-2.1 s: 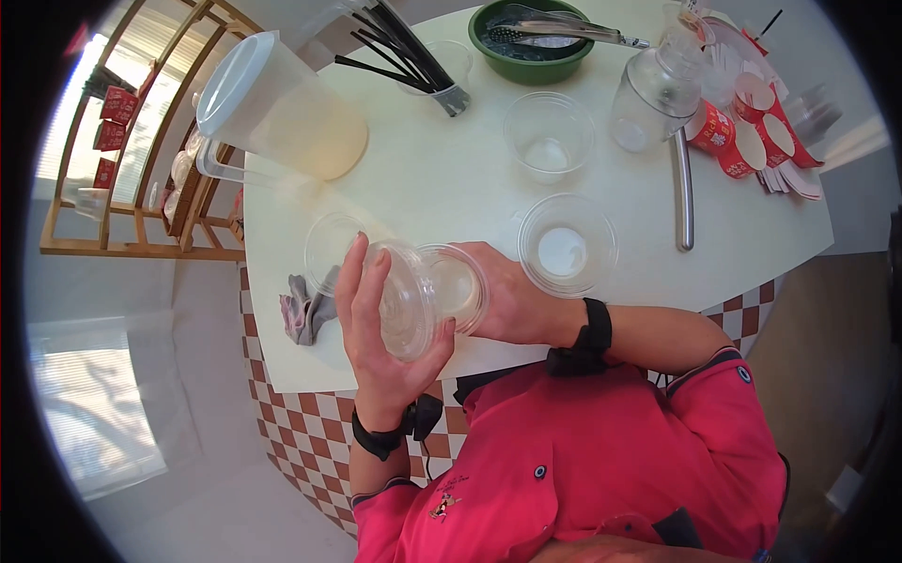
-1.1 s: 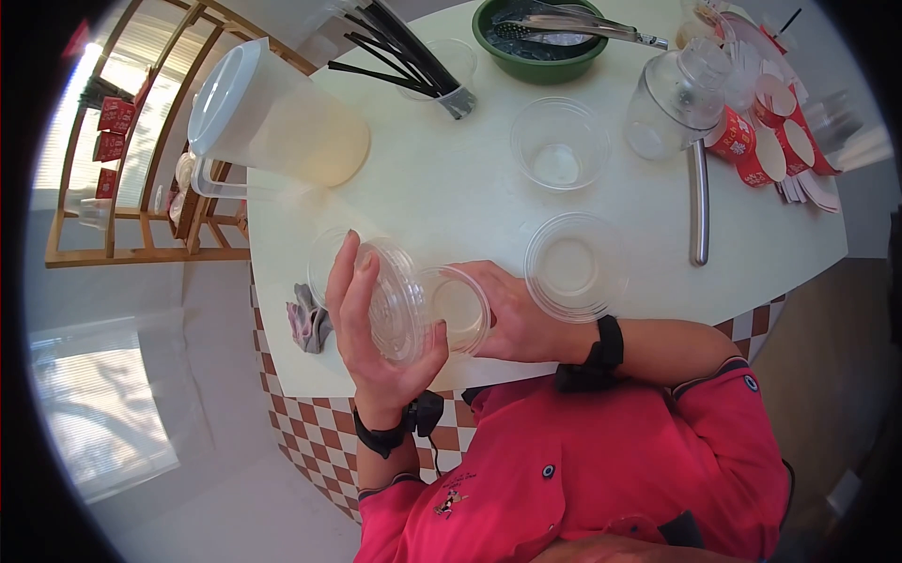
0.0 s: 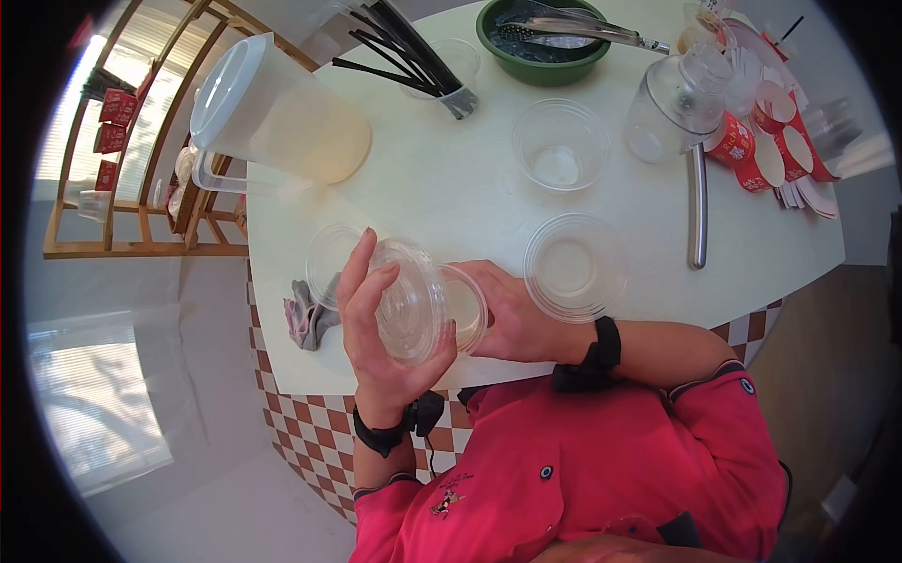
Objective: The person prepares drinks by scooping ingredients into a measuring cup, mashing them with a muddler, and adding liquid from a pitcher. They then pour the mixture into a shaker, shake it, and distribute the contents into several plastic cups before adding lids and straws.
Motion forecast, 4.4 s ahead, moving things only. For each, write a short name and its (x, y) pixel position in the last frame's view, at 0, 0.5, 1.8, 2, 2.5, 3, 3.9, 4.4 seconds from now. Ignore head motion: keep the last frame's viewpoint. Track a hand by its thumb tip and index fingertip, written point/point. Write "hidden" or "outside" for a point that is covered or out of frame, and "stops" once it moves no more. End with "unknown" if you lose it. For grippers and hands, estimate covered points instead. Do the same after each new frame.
clear plastic cup lids: (407, 301) (410, 301) (380, 299) (361, 303) (357, 306) (352, 309) (353, 312) (365, 312)
left hand: (446, 322)/(392, 266) (449, 322)/(396, 265) (425, 322)/(358, 264) (410, 324)/(336, 267) unknown

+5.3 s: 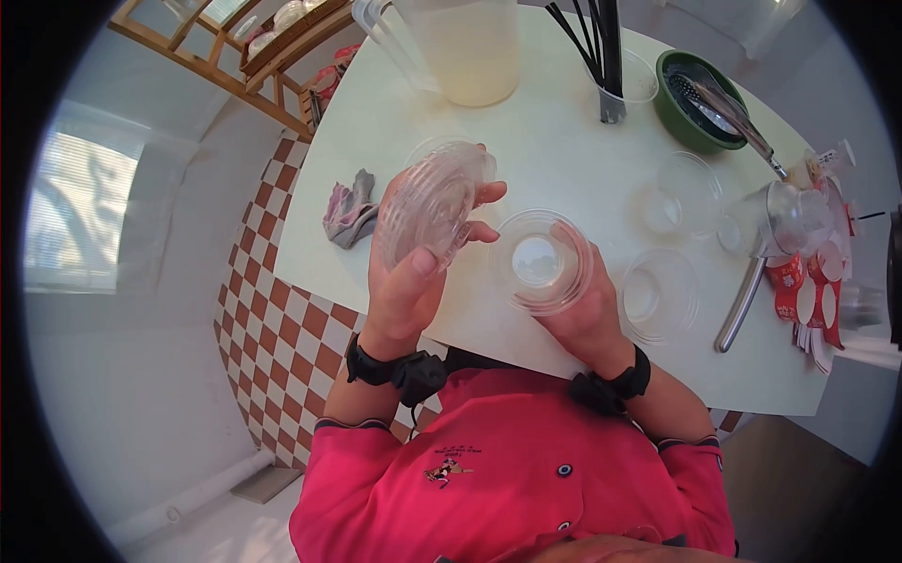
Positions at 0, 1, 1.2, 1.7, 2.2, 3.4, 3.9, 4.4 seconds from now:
clear plastic cup lids: (434, 208) (458, 265) (453, 264) (505, 289) (752, 337) stops
left hand: (424, 251)/(449, 146) (503, 326)/(465, 214) (504, 321)/(461, 211) (566, 352)/(553, 264) (642, 406)/(715, 386) (484, 291)/(481, 288) (495, 306)/(494, 303) (494, 316)/(492, 311)
right hand: (523, 298)/(560, 226) (531, 324)/(589, 244) (541, 368)/(576, 277) (579, 420)/(570, 352) (765, 400)/(765, 376) (763, 361)/(779, 352) (771, 364)/(785, 357) (687, 374)/(751, 338)

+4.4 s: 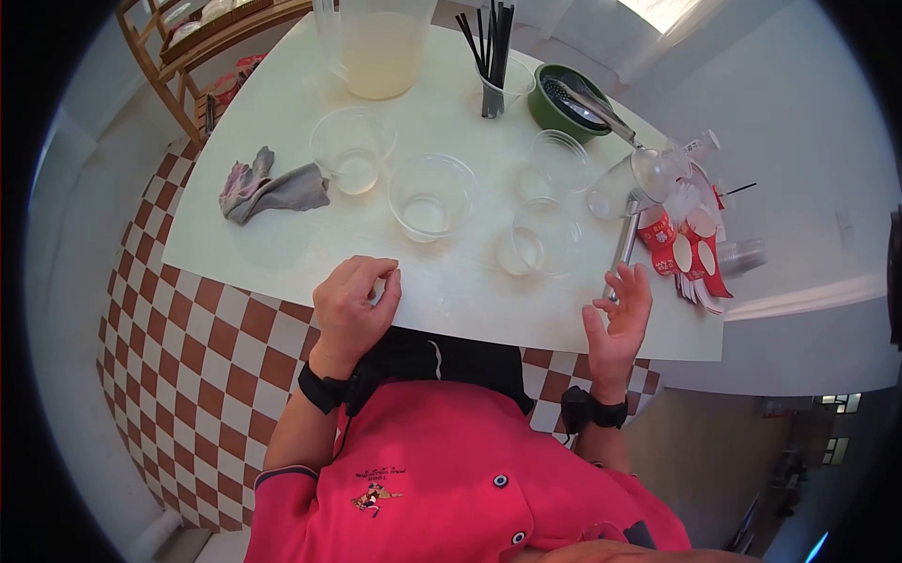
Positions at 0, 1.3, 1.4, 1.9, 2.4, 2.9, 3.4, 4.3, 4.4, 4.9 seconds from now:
clear plastic cup: (430, 201) (448, 217) (447, 216) (444, 215) (443, 208) (438, 204) (438, 202) (433, 201) (433, 201) (453, 186)
clear plastic cup: (538, 241) (501, 195) (500, 191) (490, 194) (537, 245) (543, 252) stops
clear plastic cup: (552, 167) (552, 167) (552, 167) (552, 167) (552, 167) (552, 167) (560, 144) (454, 165) (455, 163) (551, 133)
left hand: (393, 273)/(391, 265) (456, 255)/(432, 178) (456, 254)/(433, 177) (455, 251)/(431, 176) (454, 244)/(424, 172) (452, 239)/(417, 166) (452, 240)/(413, 168) (449, 238)/(411, 163) (449, 238)/(411, 163) (462, 226)/(427, 162)
right hand: (587, 307)/(639, 267) (524, 237)/(511, 144) (527, 230)/(501, 141) (512, 232)/(493, 136) (514, 282)/(568, 195) (583, 231)/(598, 186) (572, 181)/(583, 170) (497, 177)/(497, 169) (503, 178)/(501, 163) (558, 159)/(573, 150)

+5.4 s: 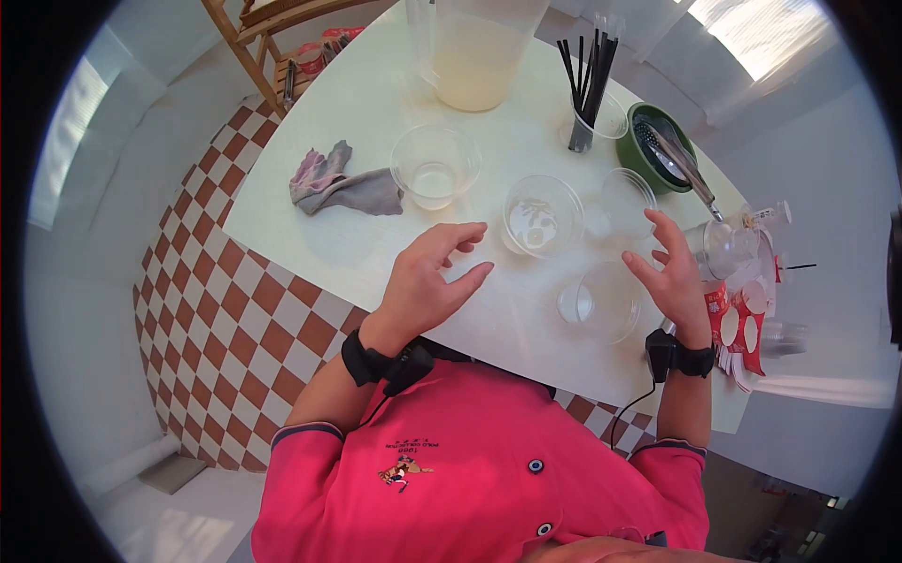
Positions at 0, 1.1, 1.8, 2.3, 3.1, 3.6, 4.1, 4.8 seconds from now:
clear plastic cup: (435, 167) (498, 169) (551, 173) (537, 114) (534, 143) stops
left hand: (479, 275)/(469, 216) (472, 208)/(494, 125) (495, 189)/(566, 142) (524, 159)/(518, 79) (481, 196)/(485, 131) (525, 275)/(517, 194) (529, 263)/(514, 200) (430, 137)/(406, 74)
right hand: (629, 258)/(649, 215) (631, 337)/(643, 289) (636, 326)/(632, 288) (638, 321)/(633, 290) (650, 318)/(631, 289) (656, 317)/(627, 288) (653, 292)/(660, 268) (660, 171)/(659, 128)

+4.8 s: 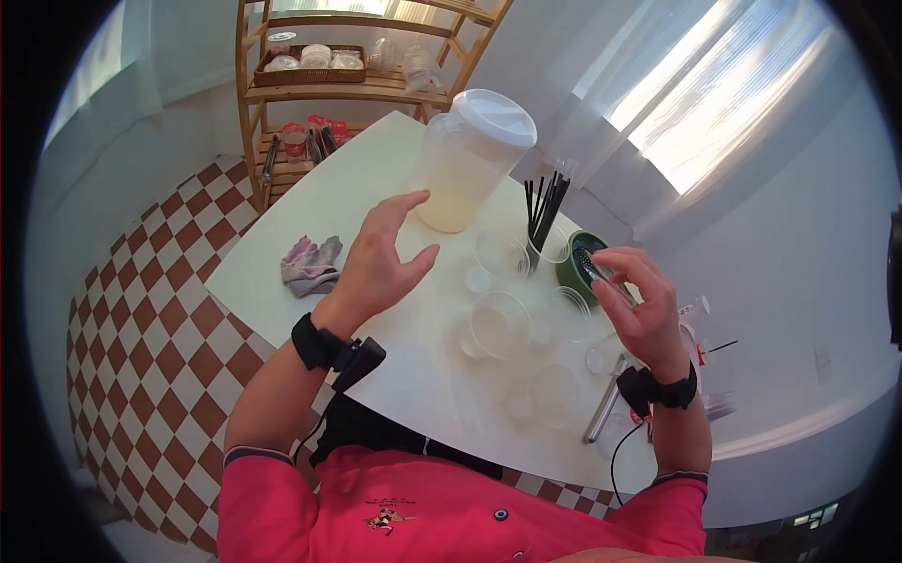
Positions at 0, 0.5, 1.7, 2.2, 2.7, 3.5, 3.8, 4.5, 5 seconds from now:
translucent plastic pitcher: (467, 169) (467, 174) (469, 180) (460, 182) (465, 183) (468, 183) (468, 183) (462, 193) (466, 190)
white pitcher lid: (495, 118) (492, 119) (493, 130) (479, 131) (481, 133) (484, 132) (488, 134) (470, 136) (485, 134)
left hand: (433, 252)/(423, 197) (448, 109)/(450, 139) (431, 102)/(437, 142) (431, 100)/(431, 138) (436, 101)/(434, 139) (439, 102)/(429, 142) (440, 103)/(431, 144) (438, 102)/(435, 136) (449, 106)/(449, 147)
right hand: (600, 286)/(601, 258) (505, 123)/(501, 108) (484, 123)/(506, 125) (481, 114)/(497, 124) (488, 116)/(496, 128) (496, 125)/(501, 128) (494, 124)/(504, 122) (491, 130)/(489, 126) (499, 127)/(501, 127)

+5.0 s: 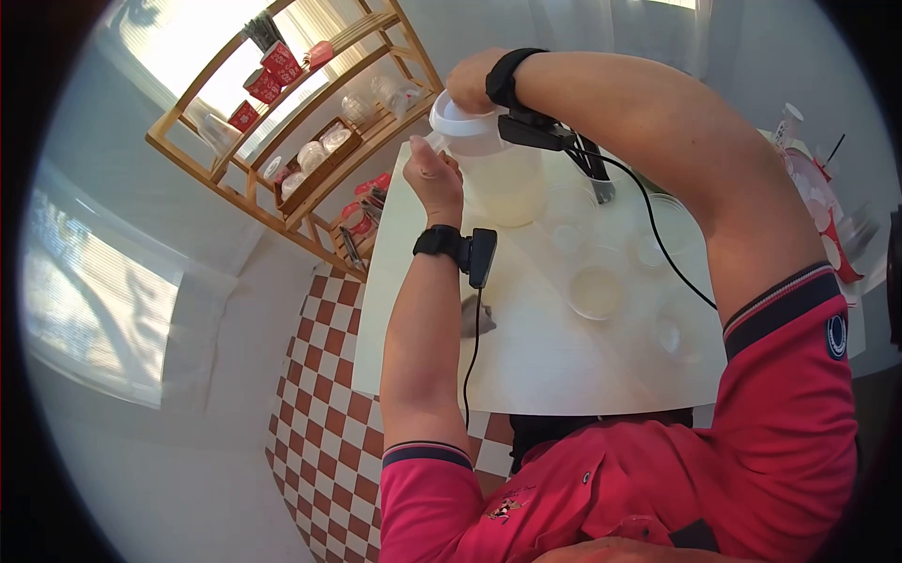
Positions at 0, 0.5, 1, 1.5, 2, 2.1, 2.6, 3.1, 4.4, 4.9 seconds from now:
clear plastic cup: (598, 289) (598, 289) (598, 289) (598, 289) (598, 289) (598, 289) (598, 289) (598, 289) (583, 287) (451, 139)
translucent plastic pitcher: (495, 175) (502, 166) (504, 169) (501, 162) (499, 157) (499, 156) (500, 154) (488, 158) (512, 149) (512, 149)
white pitcher lid: (467, 117) (485, 112) (487, 115) (479, 95) (475, 76) (480, 56) (529, 47) hidden hidden hidden
left hand: (408, 134)/(443, 159) (410, 134)/(448, 158) (410, 133)/(450, 157) (415, 135)/(453, 160) (415, 133)/(454, 159) (414, 133)/(453, 159) (411, 131)/(444, 165) (392, 137)/(424, 163) (598, 318)/(561, 270) (477, 171)/(419, 135)
right hand: (465, 107)/(471, 102) (464, 112)/(461, 95) (453, 110)/(478, 102) (455, 76)/(486, 80) (460, 35)/(481, 56) (472, 29)/(482, 54) (533, 12)/(507, 23) unknown

